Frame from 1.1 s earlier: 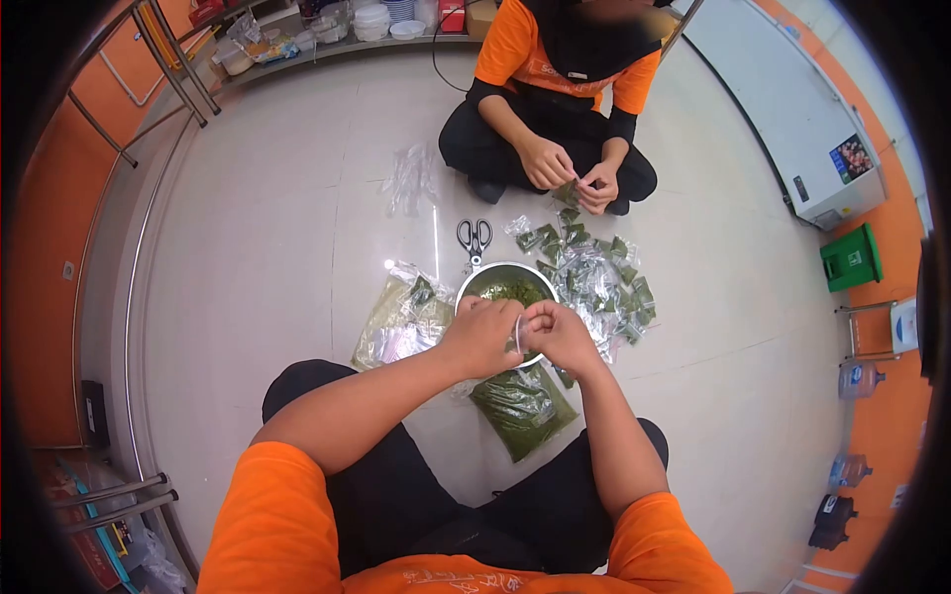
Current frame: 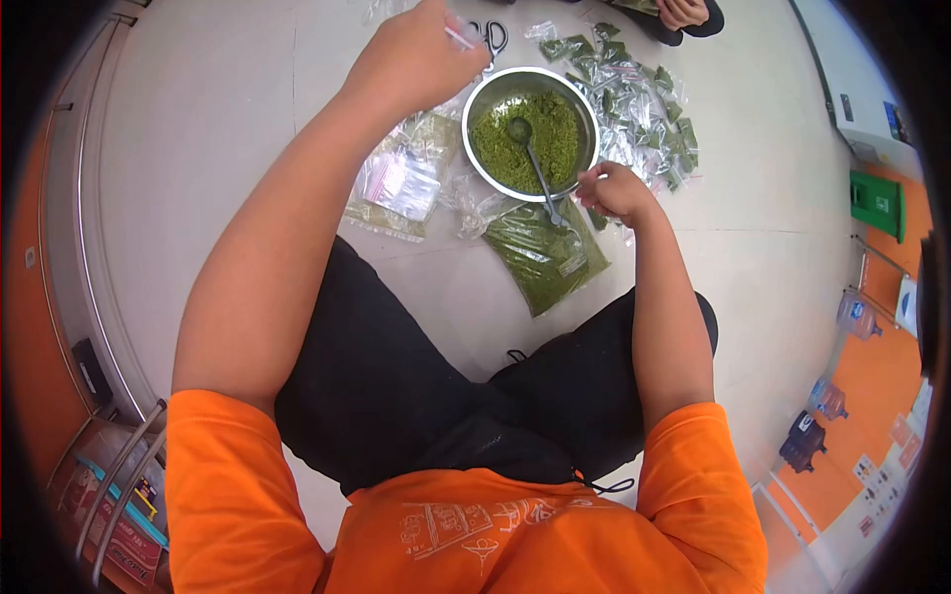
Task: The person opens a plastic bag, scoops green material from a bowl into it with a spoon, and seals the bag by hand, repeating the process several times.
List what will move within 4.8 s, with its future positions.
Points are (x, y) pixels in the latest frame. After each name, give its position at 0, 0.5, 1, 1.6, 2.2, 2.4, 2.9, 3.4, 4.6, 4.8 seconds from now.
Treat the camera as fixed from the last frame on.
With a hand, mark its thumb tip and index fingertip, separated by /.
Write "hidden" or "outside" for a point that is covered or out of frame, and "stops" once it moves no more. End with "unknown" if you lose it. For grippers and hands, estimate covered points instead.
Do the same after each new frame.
black long-handled spoon: (535, 166) (528, 164) (553, 121) (538, 124) (554, 147) (584, 138) (634, 130) (641, 126) (585, 144) (569, 147)
small clear zip bag: (462, 37) (483, 53) (473, 47) (469, 55) (490, 94) (500, 108) (534, 106) (536, 94) (450, 93) (450, 93)
left hand: (478, 48)/(442, 33) (479, 61)/(448, 40) (473, 65)/(441, 41) (473, 71)/(447, 48) (494, 113)/(478, 88) (503, 123)/(491, 100) (546, 121)/(532, 89) (557, 106)/(539, 78) (382, 182)/(363, 170) (396, 176)/(372, 158)
right hand: (573, 174)/(584, 184) (543, 196)/(553, 198) (583, 121)/(582, 126) (548, 136)/(546, 131) (592, 140)/(579, 148) (628, 141)/(613, 145) (675, 141)/(654, 139) (654, 149)/(645, 138) (601, 155)/(597, 162) (591, 166)/(598, 160)

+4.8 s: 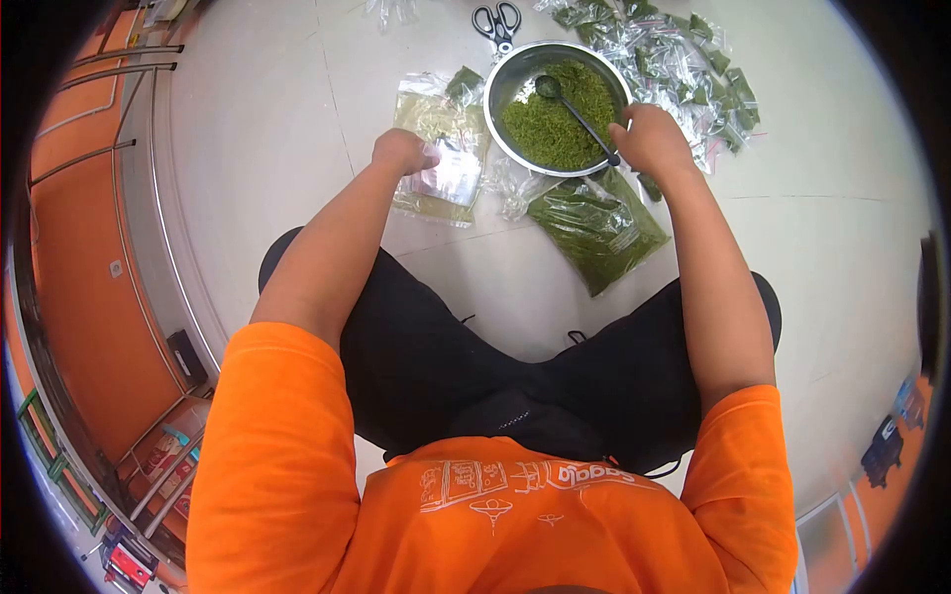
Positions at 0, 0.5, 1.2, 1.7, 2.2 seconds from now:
small clear zip bag: (434, 156) (466, 130) (505, 82) (533, 95) (512, 92)
left hand: (435, 168)/(413, 153) (461, 121)/(447, 115) (509, 85)/(493, 68) (531, 127)/(522, 96) (508, 106)/(487, 67)
right hand: (616, 131)/(628, 124) (475, 155)/(482, 126) (521, 97)/(521, 95) (550, 100)/(552, 89) (541, 106)/(545, 96)

